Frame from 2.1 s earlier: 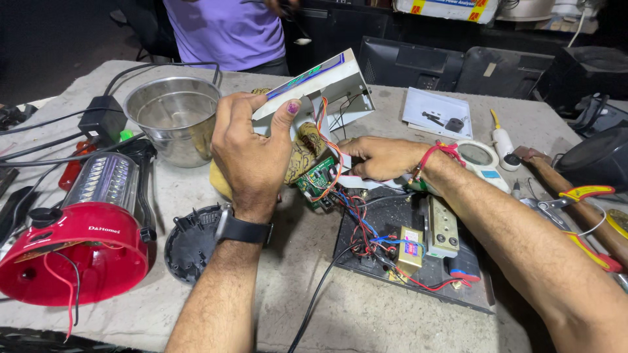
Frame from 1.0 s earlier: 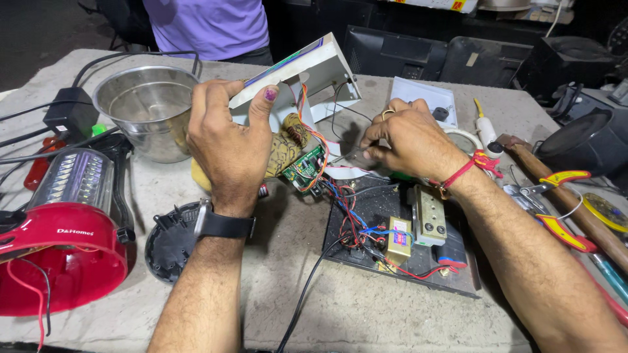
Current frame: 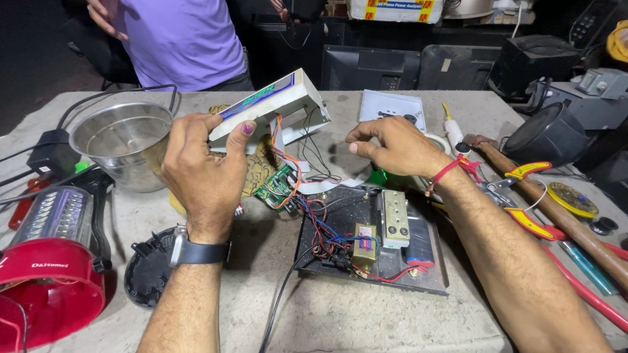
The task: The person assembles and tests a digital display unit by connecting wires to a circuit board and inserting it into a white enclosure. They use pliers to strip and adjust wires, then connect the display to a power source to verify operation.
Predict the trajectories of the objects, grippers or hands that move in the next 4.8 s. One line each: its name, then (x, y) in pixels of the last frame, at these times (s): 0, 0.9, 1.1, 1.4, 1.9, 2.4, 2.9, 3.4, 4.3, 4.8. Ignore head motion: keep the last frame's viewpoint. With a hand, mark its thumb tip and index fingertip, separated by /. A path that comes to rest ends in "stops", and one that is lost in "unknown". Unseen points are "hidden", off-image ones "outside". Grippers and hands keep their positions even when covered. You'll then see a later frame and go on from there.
left hand: (249, 125)/(219, 122) (259, 127)/(224, 119) (257, 127)/(224, 121) (260, 127)/(225, 121) (262, 126)/(227, 120) stops
right hand: (352, 153)/(350, 144) (337, 171)/(337, 162) (338, 172)/(338, 162) (336, 174)/(335, 163) (332, 176)/(332, 166) (334, 176)/(333, 165) (333, 173)/(333, 166) (333, 176)/(332, 167) (348, 164)/(345, 154) (365, 145)/(364, 138)

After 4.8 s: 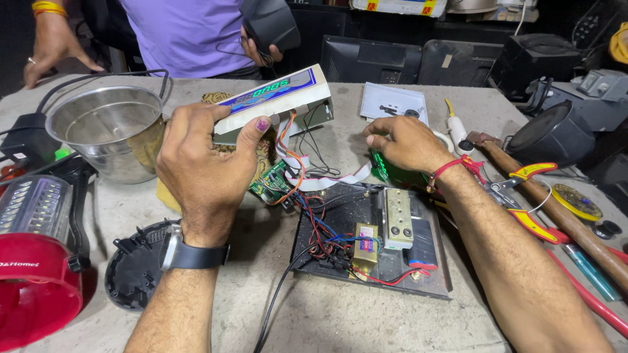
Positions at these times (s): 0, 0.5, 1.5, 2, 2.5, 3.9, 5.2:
white metal enclosure cover with display: (274, 103) (275, 104) (291, 118) (299, 117) (300, 123) (319, 113) (319, 120)
left hand: (265, 121)/(227, 112) (270, 123)/(229, 113) (272, 139)/(248, 122) (279, 137)/(252, 116) (295, 132)/(254, 105) (245, 169)/(238, 127) (271, 155)/(248, 92)
right hand: (368, 142)/(367, 135) (357, 157)/(386, 134) (377, 133)/(399, 118) (446, 105)/(473, 91) (354, 149)/(346, 105) (369, 94)/(373, 84) (376, 87)/(374, 79)

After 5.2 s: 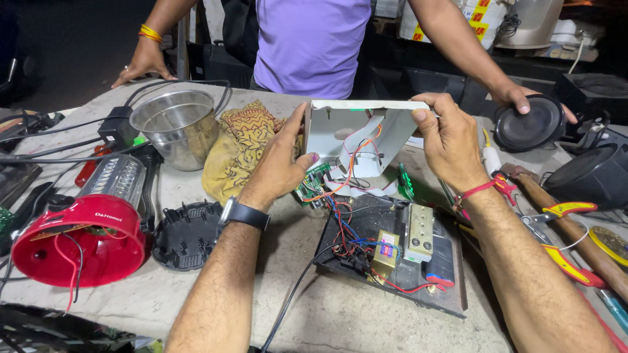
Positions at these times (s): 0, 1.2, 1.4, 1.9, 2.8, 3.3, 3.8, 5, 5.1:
white metal enclosure cover with display: (360, 132) (360, 133) (361, 133) (358, 134) (363, 135) (360, 131) (347, 126) (355, 130) (355, 130)
green circuit board: (314, 184) (320, 181) (323, 176) (331, 175) (331, 192) (334, 199) (330, 195) (343, 204) (345, 204)
left hand: (313, 159)/(302, 102) (307, 182)/(308, 181) (309, 172)/(311, 169) (318, 157)/(324, 163) (314, 180)/(330, 166) (324, 210)/(335, 181) (324, 217)/(335, 185) (335, 230)/(355, 160) (337, 230)/(357, 161)
right hand: (416, 108)/(415, 102) (416, 108)/(415, 94) (413, 111)/(413, 94) (406, 116)/(414, 94) (404, 123)/(418, 100) (399, 129)/(414, 97) (397, 93)/(402, 91) (398, 195)/(396, 177) (390, 208)/(382, 183)

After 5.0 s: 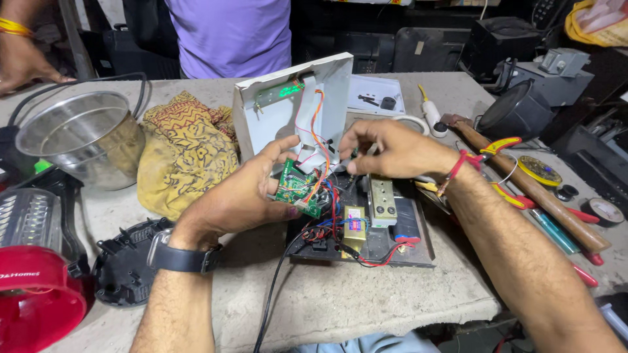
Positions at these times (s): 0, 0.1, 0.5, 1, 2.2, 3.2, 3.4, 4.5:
green circuit board: (299, 188) (301, 187) (301, 184) (295, 182) (292, 178) (308, 187) (305, 183) (317, 176)
left hand: (297, 217)/(301, 139) (299, 217)/(304, 139) (293, 212)/(299, 138) (294, 210)/(301, 148) (306, 188)/(289, 155) (290, 174)/(294, 139) (291, 177)/(297, 138) (309, 172)/(303, 134)
right hand: (352, 165)/(346, 148) (347, 180)/(334, 157) (347, 167)/(344, 156) (348, 172)/(350, 171) (345, 177)/(344, 171) (349, 183)/(342, 160) (357, 183)/(344, 169) (334, 175)/(331, 155)

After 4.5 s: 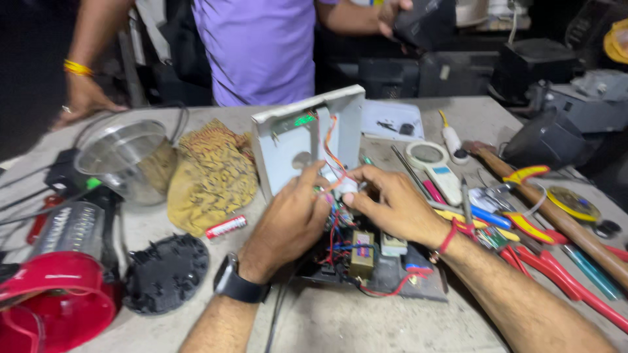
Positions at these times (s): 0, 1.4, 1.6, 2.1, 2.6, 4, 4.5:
green circuit board: (332, 201) (323, 205) (327, 207) (328, 213) (327, 203) (333, 202) (333, 200)
thin black wire: hidden (356, 199) (355, 198) (354, 195) (354, 193) (346, 184) (346, 181)
left hand: (324, 197)/(319, 161) (328, 230)/(324, 168) (327, 229)/(327, 166) (332, 237)/(347, 196) (320, 227)/(327, 162) (335, 227)/(323, 155) (338, 220)/(327, 160)
right hand: (348, 201)/(347, 180) (363, 194)/(358, 173) (365, 184)/(364, 172) (363, 187)/(370, 179) (359, 188)/(358, 173) (360, 195)/(349, 174) (362, 188)/(353, 175)

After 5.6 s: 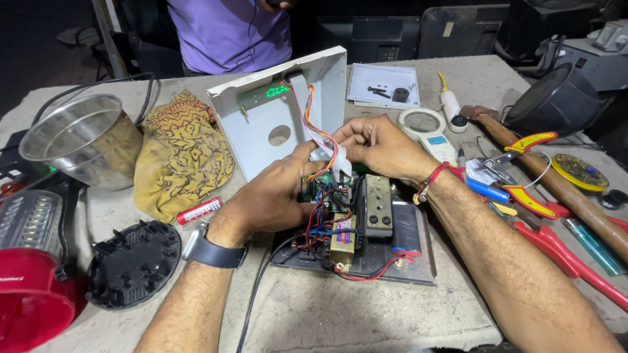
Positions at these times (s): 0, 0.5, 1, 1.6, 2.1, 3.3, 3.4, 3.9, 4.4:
green circuit board: (322, 183) (329, 183) (328, 185) (324, 180) (313, 177) (312, 185) (309, 188) (304, 182) (303, 181)
left hand: (320, 212)/(342, 168) (327, 204)/(332, 152) (326, 206)/(330, 154) (328, 196)/(338, 149) (322, 201)/(307, 122) (306, 213)/(314, 139) (302, 211)/(306, 132) (301, 193)/(291, 124) (301, 195)/(290, 123)
right hand: (341, 154)/(332, 147) (356, 166)/(348, 165) (356, 168)/(349, 169) (355, 153)/(345, 153) (354, 156)/(349, 151) (346, 161)/(342, 146) (344, 162)/(341, 147) (348, 160)/(345, 148) (349, 157)/(348, 142)

